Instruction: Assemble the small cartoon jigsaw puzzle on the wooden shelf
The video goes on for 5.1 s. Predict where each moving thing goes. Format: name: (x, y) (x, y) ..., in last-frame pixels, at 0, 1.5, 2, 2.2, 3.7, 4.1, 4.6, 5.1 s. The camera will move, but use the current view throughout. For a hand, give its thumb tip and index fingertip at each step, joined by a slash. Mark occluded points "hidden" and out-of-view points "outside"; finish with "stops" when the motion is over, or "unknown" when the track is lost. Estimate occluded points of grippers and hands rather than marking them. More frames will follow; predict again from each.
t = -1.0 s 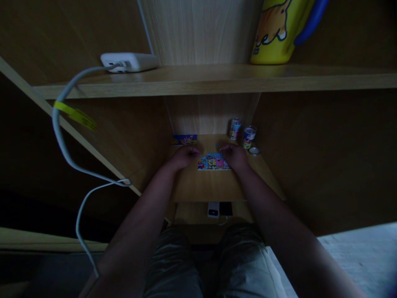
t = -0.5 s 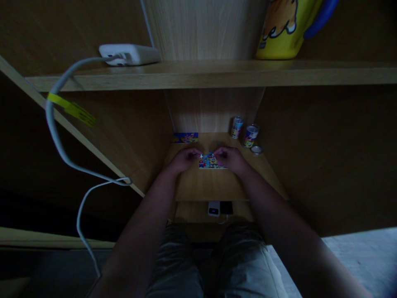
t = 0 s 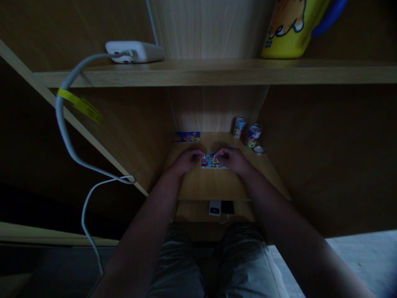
left hand: (203, 157)/(206, 158) (200, 154)/(203, 156) (213, 156)/(210, 156) (213, 157)/(210, 156) (201, 156)/(204, 156) (202, 157)/(203, 159) (200, 155)/(204, 157) (205, 158)/(205, 159)
right hand: (216, 158)/(215, 158) (216, 157)/(215, 157) (211, 157)/(212, 158) (209, 157)/(211, 158) (211, 163)/(210, 164) (211, 163)/(210, 164) (229, 144)/(225, 145) (230, 147)/(236, 152)

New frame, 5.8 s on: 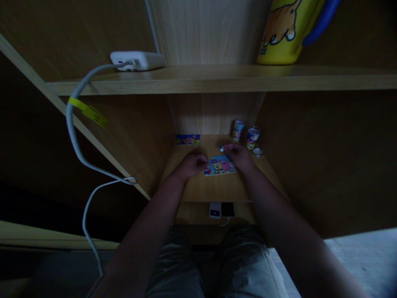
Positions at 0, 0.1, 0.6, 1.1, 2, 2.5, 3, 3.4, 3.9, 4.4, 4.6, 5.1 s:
small jigsaw piece: (222, 149) (219, 151) (215, 157) (210, 160) hidden hidden hidden hidden hidden hidden hidden hidden
small blue jigsaw piece: (231, 150) (231, 150) (231, 150) (231, 150) hidden hidden hidden (211, 151) (207, 157) (205, 160) (205, 160) (205, 157)
left hand: (208, 166)/(207, 165) (209, 167)/(207, 166) (201, 158)/(206, 159) (205, 163)/(207, 163) (204, 161)/(207, 162) (202, 160)/(208, 162) (201, 158)/(206, 159) (199, 156)/(205, 157) (207, 157)/(206, 159) stops
right hand: (225, 148)/(223, 149) (223, 150)/(221, 150) (216, 155)/(215, 155) (212, 160)/(210, 160) (223, 151)/(219, 150) (231, 150)/(232, 147) (229, 151)/(230, 152) (213, 150)/(210, 151) (208, 157)/(206, 157) (212, 153)/(208, 154) (214, 152)/(210, 153) (207, 157)/(206, 158)

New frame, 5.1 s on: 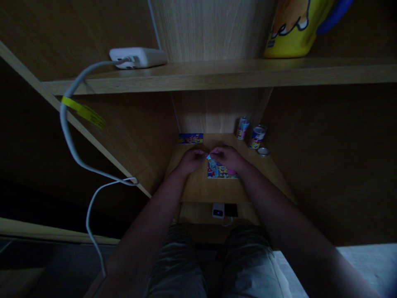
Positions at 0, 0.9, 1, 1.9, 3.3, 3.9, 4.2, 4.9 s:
small blue jigsaw piece: (208, 156) (210, 159) (211, 159) (212, 158) (215, 161) (215, 162) (214, 163) hidden
left hand: (208, 155)/(207, 158) (209, 158)/(210, 158) (208, 158)/(211, 159) (210, 157)/(210, 157) (207, 162)/(213, 166) (206, 162)/(213, 166) (206, 162)/(213, 166) (201, 156)/(207, 157)
right hand: (211, 156)/(209, 157) (213, 155)/(212, 156) (213, 156)/(212, 157) (213, 157)/(211, 156) (218, 159)/(214, 159) (218, 160)/(215, 160) (217, 161)/(215, 161) (224, 151)/(221, 148)

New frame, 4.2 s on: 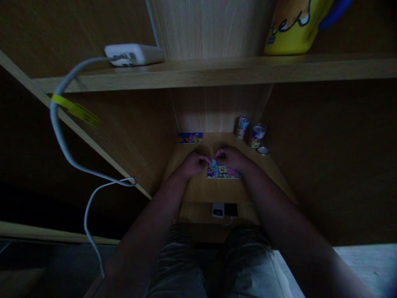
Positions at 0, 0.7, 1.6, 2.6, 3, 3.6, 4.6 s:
left hand: (206, 161)/(212, 166) (201, 155)/(207, 157) stops
right hand: (217, 160)/(215, 160) (224, 150)/(220, 147) (222, 151)/(221, 149) (221, 152)/(224, 153) (218, 150)/(218, 149) (215, 153)/(214, 154) (213, 156)/(213, 156)

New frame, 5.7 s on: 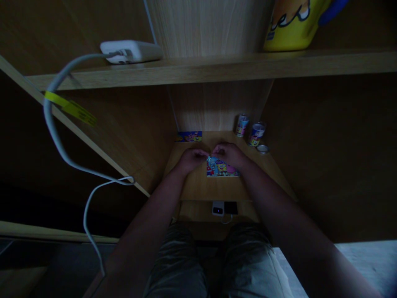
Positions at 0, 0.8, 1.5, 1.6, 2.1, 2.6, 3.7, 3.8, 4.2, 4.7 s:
light blue cartoon jigsaw puzzle: (222, 167) (222, 167) (222, 167) (222, 167) (221, 164) (211, 158) (213, 157) (212, 157) (211, 159) (203, 156)
left hand: (208, 157)/(208, 157) (207, 159)/(209, 158) (202, 156)/(207, 159) (201, 155)/(205, 157) (216, 160)/(211, 165) (204, 154)/(205, 157) (211, 161)/(213, 160) (211, 161)/(213, 159) (216, 163)/(214, 164) (213, 162)/(204, 157)
right hand: (212, 156)/(213, 156) (214, 159)/(213, 160) (220, 148)/(218, 150) (224, 146)/(221, 146) (232, 141)/(230, 141) (231, 143)/(230, 144) (227, 150)/(220, 152) (227, 151)/(220, 153) (215, 150)/(210, 151) (211, 151)/(207, 152)

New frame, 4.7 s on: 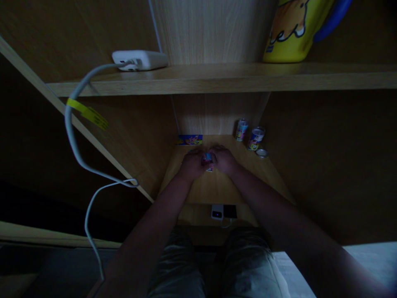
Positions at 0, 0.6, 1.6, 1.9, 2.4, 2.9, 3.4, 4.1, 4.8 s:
light blue cartoon jigsaw puzzle: (203, 159) (191, 156) (189, 154) (192, 152) (194, 152) (195, 150) (196, 150) (195, 148) (191, 147)
dark blue cartoon picture card: (190, 140) (190, 140) (210, 142) (213, 145) (218, 148) (211, 150) (213, 150) (218, 149) (220, 150)
left hand: (213, 166)/(205, 161) (201, 157)/(196, 156) (195, 157)/(192, 155) (196, 155)/(192, 157) (197, 156)/(195, 154) (198, 159)/(198, 152) (200, 157)/(199, 150) (198, 157)/(200, 150) (196, 156)/(196, 148)
right hand: (212, 155)/(208, 156) (202, 157)/(199, 149) (206, 150)/(214, 148) unknown

